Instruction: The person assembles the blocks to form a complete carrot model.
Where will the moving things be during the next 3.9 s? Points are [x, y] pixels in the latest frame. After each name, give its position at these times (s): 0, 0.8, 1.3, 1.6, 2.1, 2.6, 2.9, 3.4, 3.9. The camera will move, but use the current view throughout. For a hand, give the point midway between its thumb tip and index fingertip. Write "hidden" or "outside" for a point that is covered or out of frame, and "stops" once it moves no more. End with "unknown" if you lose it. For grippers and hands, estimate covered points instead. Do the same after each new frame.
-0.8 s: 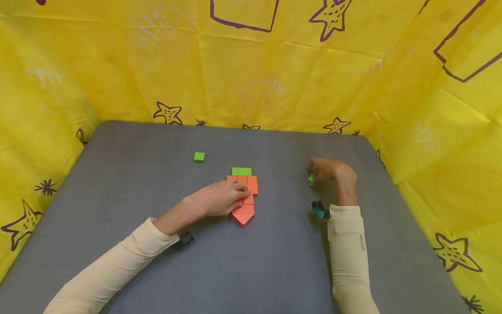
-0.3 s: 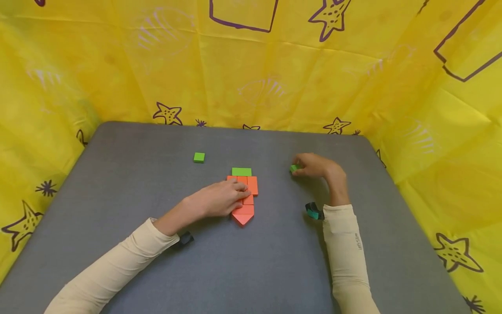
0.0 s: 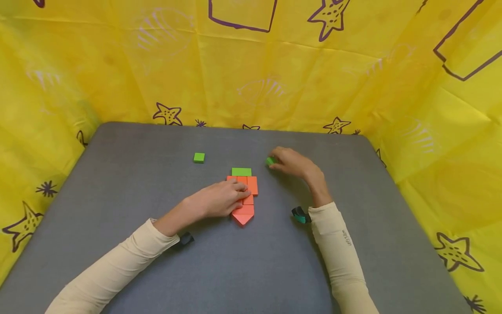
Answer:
small green square block: [271, 161] [254, 166] stops
small green square block: [199, 158] [199, 158] [199, 158] [199, 158] [199, 158] [199, 158] [203, 158] [209, 158] [230, 164]
left hand: [242, 200] [242, 200] [242, 200] [242, 200] [243, 200] [242, 199] [218, 163] [208, 160] [229, 166]
right hand: [267, 163] [250, 168] [250, 168] [250, 168] [253, 183] stops

